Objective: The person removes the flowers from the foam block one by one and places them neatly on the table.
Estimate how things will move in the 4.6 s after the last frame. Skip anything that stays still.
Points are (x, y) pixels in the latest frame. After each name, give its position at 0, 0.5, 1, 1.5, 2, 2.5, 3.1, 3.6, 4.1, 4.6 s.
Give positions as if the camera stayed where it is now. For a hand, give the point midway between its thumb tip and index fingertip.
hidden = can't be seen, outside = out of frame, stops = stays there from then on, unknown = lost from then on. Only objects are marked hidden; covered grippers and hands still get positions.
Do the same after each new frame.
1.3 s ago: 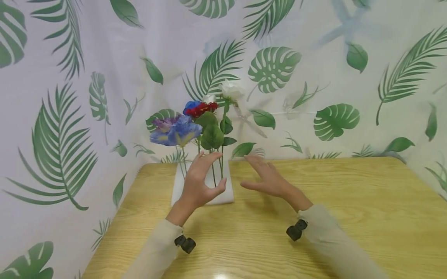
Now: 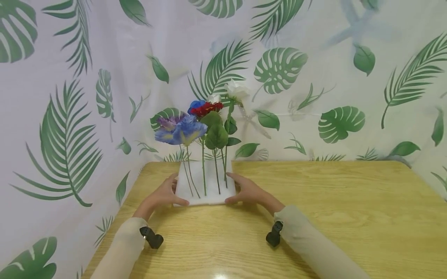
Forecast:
white foam block: (205, 184) (216, 183) (240, 185) (263, 184) (285, 183) (303, 182) stops
purple flower: (175, 142) (186, 142) (209, 144) (235, 142) (258, 141) (274, 141) stops
pale blue open-petaled flower: (187, 148) (201, 148) (229, 149) (258, 147) (287, 145) (308, 145) stops
deep blue rose: (203, 132) (213, 132) (239, 133) (265, 131) (291, 130) (310, 130) stops
left hand: (194, 183) (202, 186) (223, 186) (243, 184) (264, 184) (280, 184) (282, 184) (282, 178) (285, 166) (288, 161)
right hand: (233, 182) (243, 183) (265, 186) (286, 186) (311, 185) (329, 183) stops

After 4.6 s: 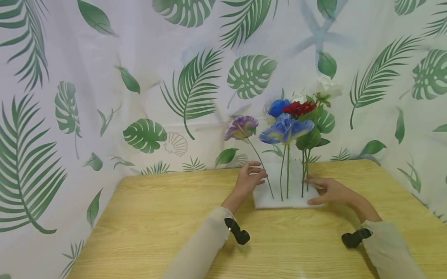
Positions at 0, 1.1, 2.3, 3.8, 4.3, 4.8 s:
purple flower: (253, 147) (253, 141) (242, 141) (159, 149) (141, 155) (135, 168)
left hand: (267, 165) (268, 163) (250, 160) (173, 169) (154, 175) (147, 186)

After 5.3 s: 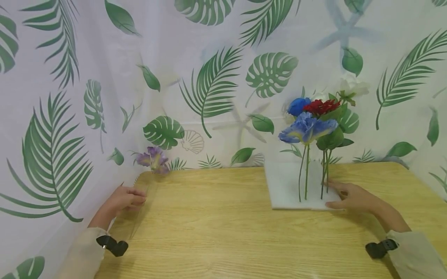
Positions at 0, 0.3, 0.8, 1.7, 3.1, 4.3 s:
purple flower: (149, 181) (148, 185) (150, 189) (154, 196) stops
left hand: (159, 192) (158, 195) (160, 198) (163, 200) (199, 171) (295, 171)

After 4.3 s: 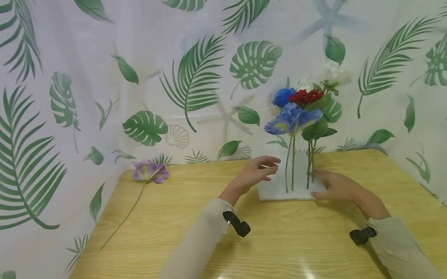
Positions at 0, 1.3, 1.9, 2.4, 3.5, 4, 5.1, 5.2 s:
pale blue open-petaled flower: (291, 139) (293, 139) (288, 139) (282, 139) (249, 137) (223, 136) (172, 148) (170, 151)
left hand: (281, 163) (291, 165) (289, 164) (287, 162) (255, 157) (230, 155) (180, 166) (179, 169)

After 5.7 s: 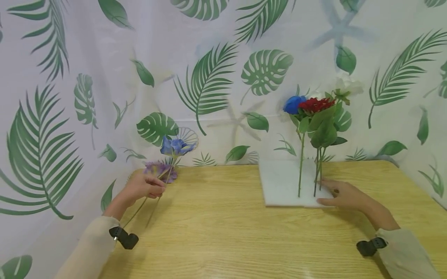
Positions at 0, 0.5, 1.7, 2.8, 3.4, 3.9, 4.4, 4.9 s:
pale blue open-petaled flower: (170, 170) (168, 179) (163, 186) (164, 190) stops
left hand: (178, 183) (176, 192) (172, 195) (171, 199) (171, 199) (171, 194) (185, 173) (231, 163)

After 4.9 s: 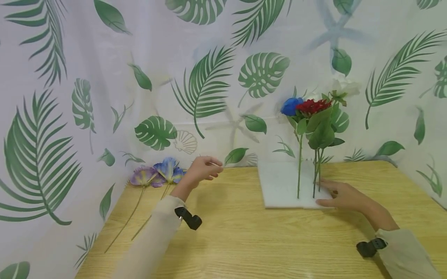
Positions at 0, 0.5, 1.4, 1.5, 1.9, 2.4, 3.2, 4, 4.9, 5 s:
deep blue rose: (301, 136) (301, 136) (298, 136) (299, 136) (297, 137) (299, 135) (298, 136) (305, 136) (288, 131) (288, 130)
left hand: (229, 165) (271, 164) (302, 170) (302, 170) (302, 171) (302, 171) (303, 170) (305, 170) (301, 163) (299, 163)

